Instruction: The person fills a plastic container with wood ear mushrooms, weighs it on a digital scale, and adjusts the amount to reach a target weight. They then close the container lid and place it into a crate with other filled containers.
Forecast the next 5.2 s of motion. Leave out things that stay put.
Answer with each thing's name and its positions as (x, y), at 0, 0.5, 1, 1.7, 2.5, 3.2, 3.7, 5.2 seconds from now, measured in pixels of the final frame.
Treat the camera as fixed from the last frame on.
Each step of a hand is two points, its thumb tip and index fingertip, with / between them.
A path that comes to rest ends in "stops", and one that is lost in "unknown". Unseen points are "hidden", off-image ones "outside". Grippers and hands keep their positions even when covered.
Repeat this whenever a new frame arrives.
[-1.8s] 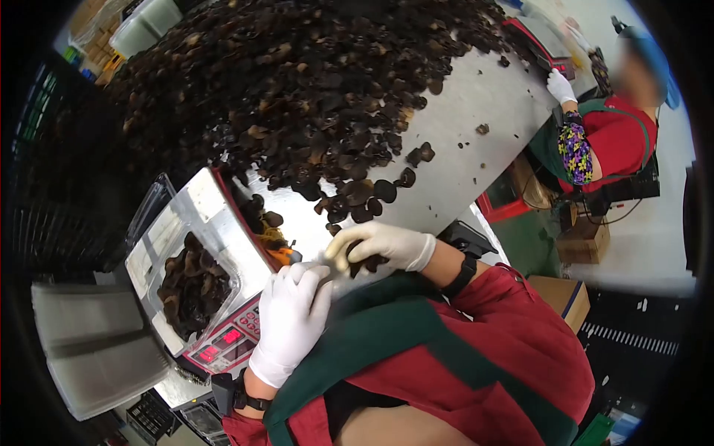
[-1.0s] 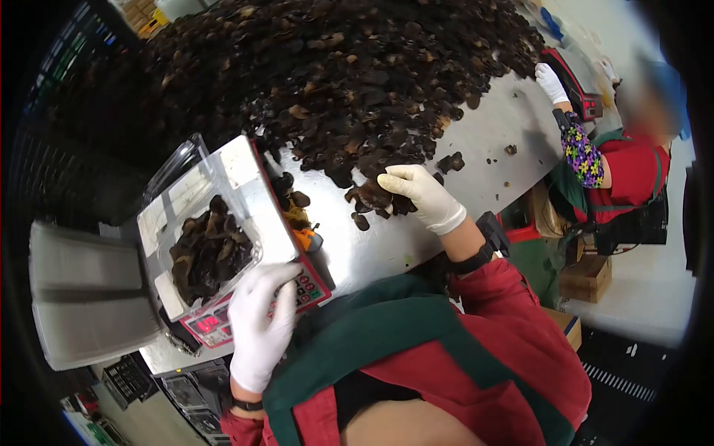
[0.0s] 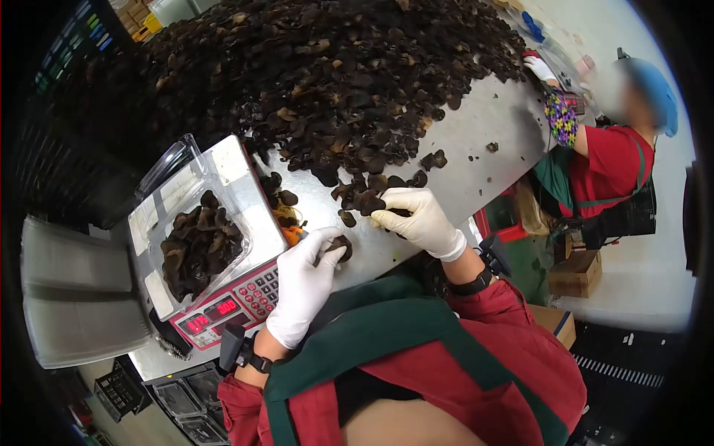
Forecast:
clear plastic clamshell container: (201, 240) (201, 240) (201, 240) (201, 240) (201, 240) (209, 239) (206, 246) (206, 409)
handful of wood ear mushrooms: (397, 215) (363, 251) (329, 248) (264, 189) (318, 238) (306, 254) (262, 212) (280, 325)
wood ear mushroom piece: (339, 248) (349, 250) (316, 259) (139, 320) (175, 249) (187, 255) hidden hidden
left hand: (335, 250)/(338, 231) (337, 267)/(332, 239) (296, 281)/(282, 252) (118, 332)/(107, 316) (138, 258)/(135, 244) (138, 217)/(122, 202) (180, 312)/(150, 281) (252, 418)/(249, 406)
right hand: (374, 217)/(377, 221) (345, 265)/(340, 250) (308, 258)/(297, 246) (247, 203)/(234, 189) (293, 227)/(276, 225) (277, 240)/(270, 249) (243, 225)/(260, 233) (255, 322)/(255, 328)

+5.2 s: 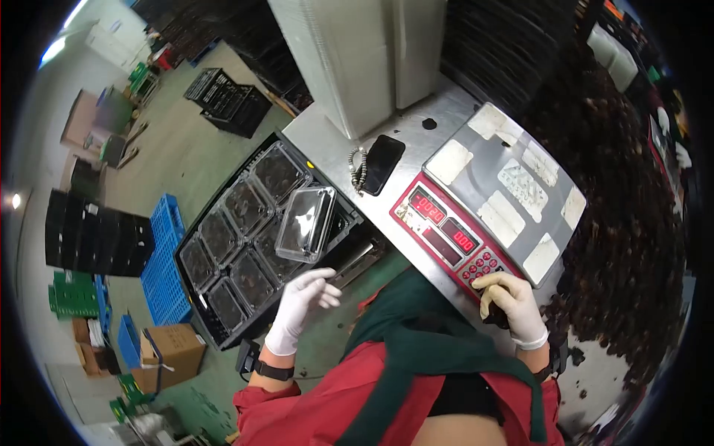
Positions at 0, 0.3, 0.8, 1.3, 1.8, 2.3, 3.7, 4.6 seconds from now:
clear plastic clamshell container: (306, 224) (314, 214) stops
clear plastic clamshell container: hidden hidden hidden hidden hidden (544, 147) (551, 216) (548, 204)
handful of wood ear mushrooms: hidden hidden hidden hidden hidden hidden (569, 280) (535, 205)
left hand: (322, 283)/(330, 273) (311, 248)/(301, 213) (320, 204)/(309, 178) outside outside (512, 170)/(509, 158) (508, 262)/(523, 247) (490, 249)/(514, 243)
right hand: (489, 289)/(476, 287) (487, 298)/(496, 279) (428, 376)/(449, 363) (451, 392)/(472, 381) (502, 431)/(516, 423) outside/(533, 444) (579, 282)/(584, 276) (530, 231)/(545, 203)

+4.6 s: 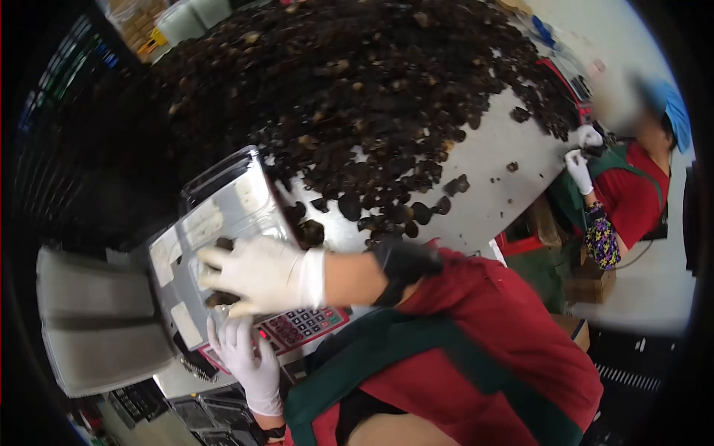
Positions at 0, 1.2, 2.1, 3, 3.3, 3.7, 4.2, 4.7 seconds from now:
clear plastic clamshell container: (229, 251) (240, 252) (241, 259) (252, 253) (251, 255) (248, 260) stops
handful of wood ear mushrooms: (221, 279) (248, 268) (248, 268) hidden hidden hidden hidden hidden
handful of wood ear mushrooms: hidden (331, 209) (318, 197) (250, 268) stops
handful of wood ear mushrooms: hidden hidden hidden hidden (456, 198) (408, 204) (380, 187) (333, 155)
left hand: (254, 338)/(250, 319) (252, 332)/(250, 307) (249, 330)/(235, 306) (241, 301)/(215, 274) (242, 296)/(223, 275) (243, 300)/(226, 279) (243, 304)/(225, 281) (241, 314)/(218, 285)
right hand: (236, 309)/(214, 277) (348, 218)/(335, 198) (288, 175)/(271, 191) (357, 213)/(358, 183) (450, 199)/(453, 183) (409, 205)/(408, 186) (374, 184)/(377, 178) (324, 159)/(325, 149)

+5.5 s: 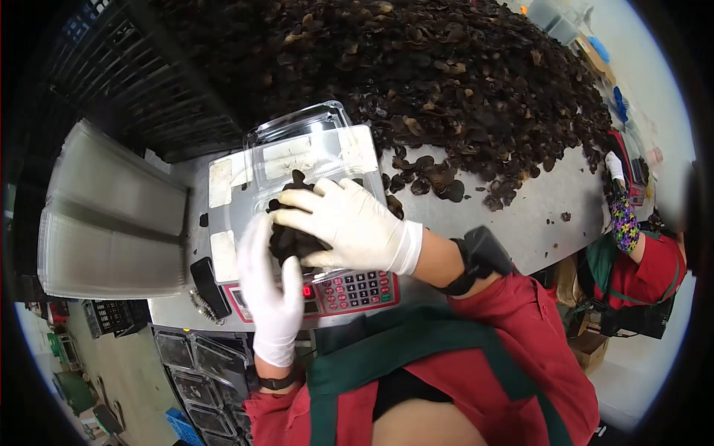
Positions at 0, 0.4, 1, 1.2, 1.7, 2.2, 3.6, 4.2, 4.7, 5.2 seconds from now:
clear plastic clamshell container: (312, 206) (318, 213) (321, 215) stops
handful of wood ear mushrooms: (303, 223) (325, 220) (325, 220) (325, 220) (325, 220) (325, 220) hidden hidden hidden hidden
wood ear mushroom piece: hidden hidden hidden hidden hidden (367, 185) (433, 278) (412, 274) (426, 275) (425, 266)
left hand: (289, 259)/(264, 219) (286, 261)/(281, 231) (178, 252)/(167, 223) (152, 246)/(140, 217) (238, 194)/(236, 166) (261, 178)/(259, 151) (420, 289)/(428, 268) (402, 288)/(401, 270) (206, 198)/(212, 175) (238, 162)/(230, 132)
right hand: (310, 258)/(278, 213) (341, 209)/(318, 163) (395, 230)/(384, 193) (399, 255)/(388, 215) (385, 221)/(388, 215) (366, 190)/(354, 165) (432, 288)/(424, 268) (414, 287)/(400, 269) (432, 284)/(409, 263) (398, 255)/(390, 248)

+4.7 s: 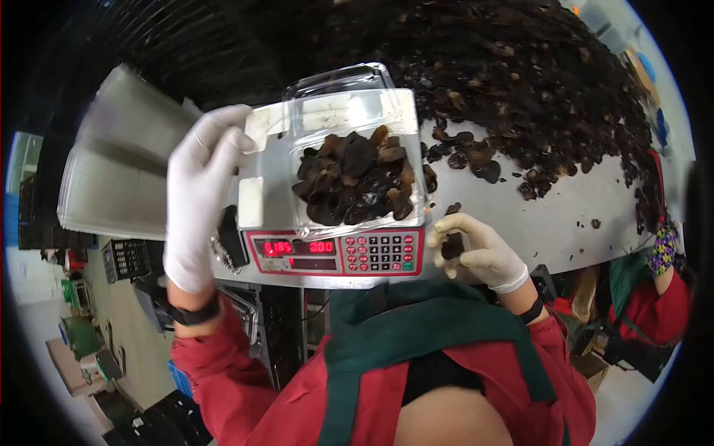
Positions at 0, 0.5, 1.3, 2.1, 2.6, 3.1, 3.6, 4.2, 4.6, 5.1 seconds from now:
clear plastic clamshell container: (355, 173) (355, 173) (355, 169) (361, 183) (362, 181) (366, 176) (368, 174) (357, 182) (354, 191) (357, 214)
wood ear mushroom piece: (452, 245) (452, 235) hidden (471, 218) hidden hidden hidden (457, 219) (451, 217) hidden
left hand: (239, 133)/(248, 113) (276, 109)/(271, 81) (301, 226)/(276, 183) (271, 246)/(270, 215) (321, 245)/(306, 218) (388, 225)/(390, 208) (371, 224)/(376, 213) (270, 129)/(243, 96) (297, 252)/(295, 218) (320, 269)/(304, 232)
right hand: (457, 256)/(437, 230) (427, 219)/(420, 210) (418, 198)/(418, 217) (431, 213)/(443, 203) (406, 213)/(417, 205) (418, 226)/(417, 214) (412, 228)/(412, 221) (427, 207)/(431, 187) (422, 208)/(423, 218) (435, 223)/(433, 238)

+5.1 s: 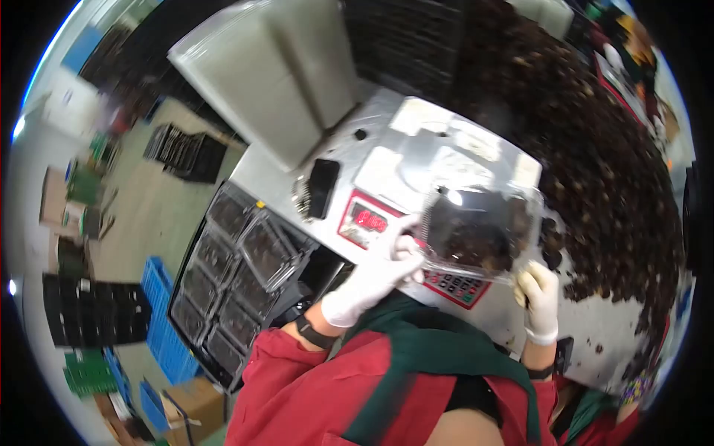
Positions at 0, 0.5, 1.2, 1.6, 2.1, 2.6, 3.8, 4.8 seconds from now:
clear plastic clamshell container: (477, 232) (264, 249) (240, 298) (256, 294) (256, 294) (256, 294) (256, 294) hidden
clear plastic clamshell container: hidden hidden hidden hidden hidden hidden outside (462, 182)
left hand: (423, 259)/(419, 222) (247, 300)/(239, 274) (287, 283)/(258, 267) (217, 24)/(208, 27) (232, 12)/(220, 34) (225, 15)/(221, 36) outside (404, 219)/(419, 197)
right hand: (520, 271)/(513, 282) (370, 294)/(361, 283) (476, 302)/(464, 295) (543, 304)/(536, 296) (545, 293)/(536, 289) (523, 290)/(515, 286) (514, 297)/(505, 292) (571, 187)/(577, 181)

